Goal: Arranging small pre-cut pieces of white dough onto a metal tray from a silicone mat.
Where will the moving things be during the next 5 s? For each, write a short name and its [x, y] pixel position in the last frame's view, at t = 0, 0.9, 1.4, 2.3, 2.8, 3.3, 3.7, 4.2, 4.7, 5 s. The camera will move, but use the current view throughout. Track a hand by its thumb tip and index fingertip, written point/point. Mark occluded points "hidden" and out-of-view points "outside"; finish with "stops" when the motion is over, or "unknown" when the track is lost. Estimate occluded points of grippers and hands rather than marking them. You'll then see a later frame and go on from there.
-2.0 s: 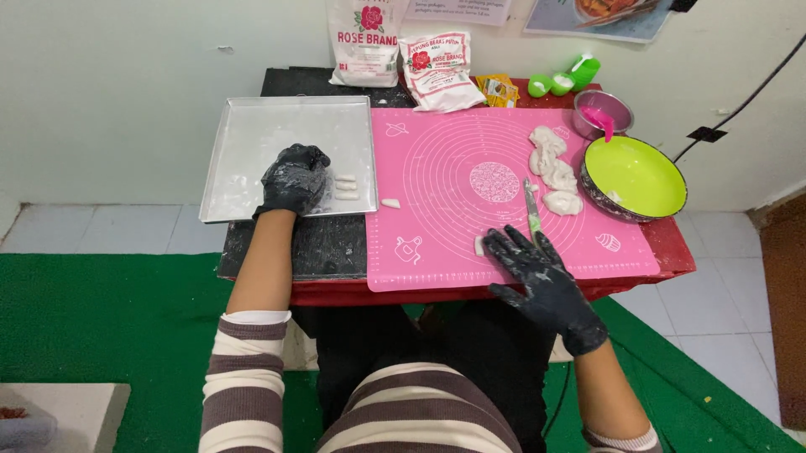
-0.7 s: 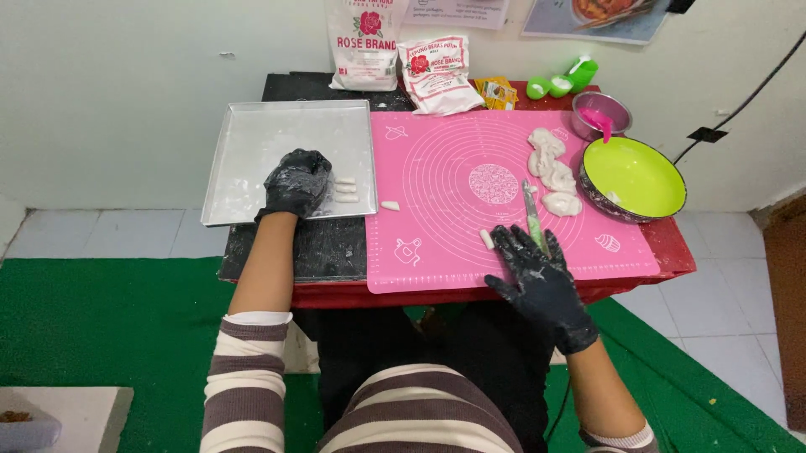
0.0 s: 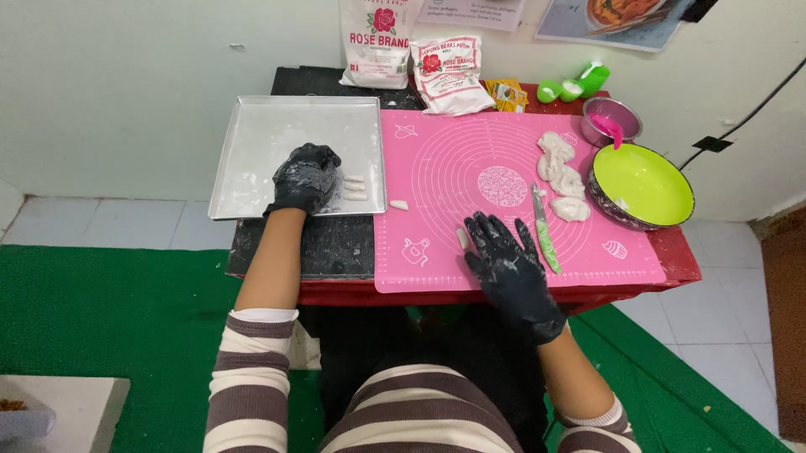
small white dough roll: [461, 238] [470, 196] [467, 189] [462, 177] [466, 189] [470, 205] stops
right hand: [463, 257]/[464, 222] [480, 188]/[470, 182] [457, 222]/[458, 188] [490, 172]/[473, 158] [432, 173]/[448, 145] [478, 217]/[476, 188] [437, 221]/[450, 186] [435, 205]/[445, 174] [481, 270]/[497, 211] [446, 260]/[456, 211]

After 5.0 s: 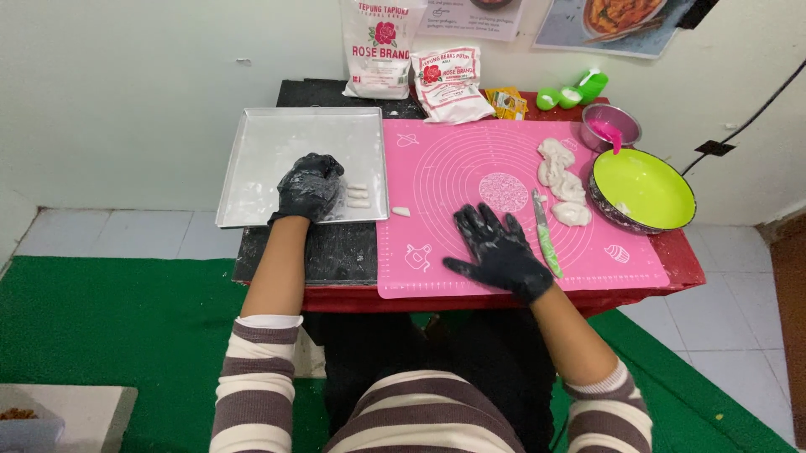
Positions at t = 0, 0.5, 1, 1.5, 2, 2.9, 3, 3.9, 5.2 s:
green-handled knife: [545, 234] [546, 226] [546, 221] [549, 225] [516, 226] [477, 235] [476, 235] [509, 218] [542, 218]
right hand: [447, 266]/[457, 218] [510, 190]/[540, 162] [538, 230]/[551, 220] [540, 241]/[549, 233] [512, 239]/[516, 230] [474, 246]/[476, 235] [475, 246]/[476, 236] [508, 224]/[511, 219] [464, 216]/[458, 204]

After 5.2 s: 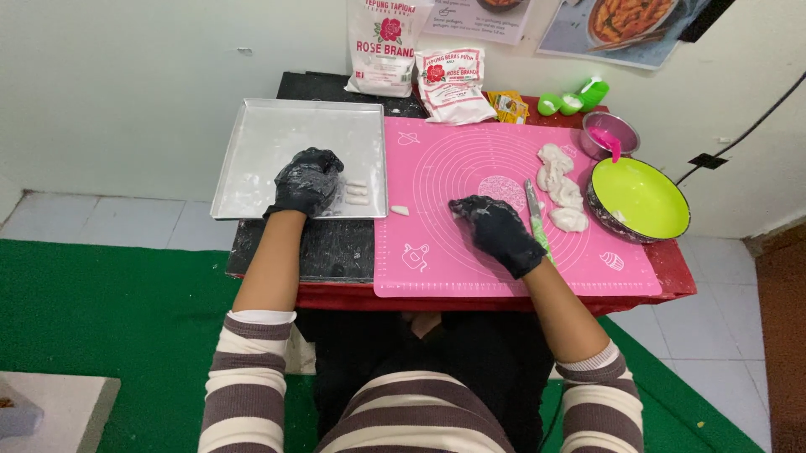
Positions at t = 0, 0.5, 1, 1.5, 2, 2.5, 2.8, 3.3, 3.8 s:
small white dough roll: hidden hidden [462, 206] [370, 159] [364, 169] [361, 173] stops
right hand: [458, 218]/[453, 206] [460, 232]/[455, 215] [457, 209]/[458, 200] [370, 161]/[369, 155] [357, 155]/[362, 161] [350, 159]/[362, 165] stops

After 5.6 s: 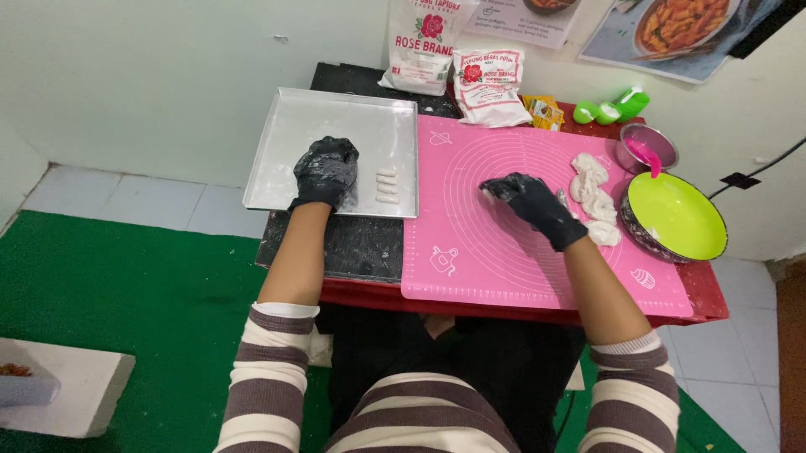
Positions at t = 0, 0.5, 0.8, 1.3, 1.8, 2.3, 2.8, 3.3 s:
small white dough roll: [487, 193] [479, 202] [483, 208] [485, 212] [488, 216] stops
right hand: [488, 187]/[483, 184] [495, 208]/[475, 187] [495, 201]/[483, 195] [478, 232]/[478, 205] [454, 210]/[460, 182] [503, 267]/[507, 217] [482, 261]/[494, 210] [480, 251]/[501, 211]

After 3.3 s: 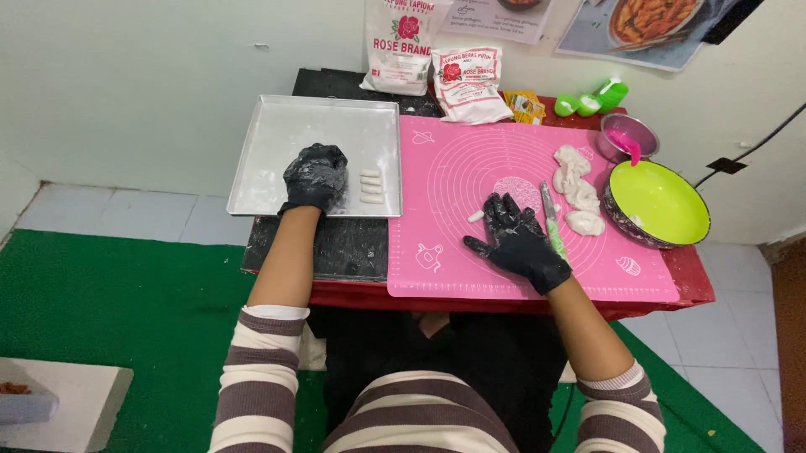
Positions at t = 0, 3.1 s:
small white dough roll: [476, 216] [435, 157]
right hand: [468, 246]/[488, 206] [428, 164]/[429, 155]

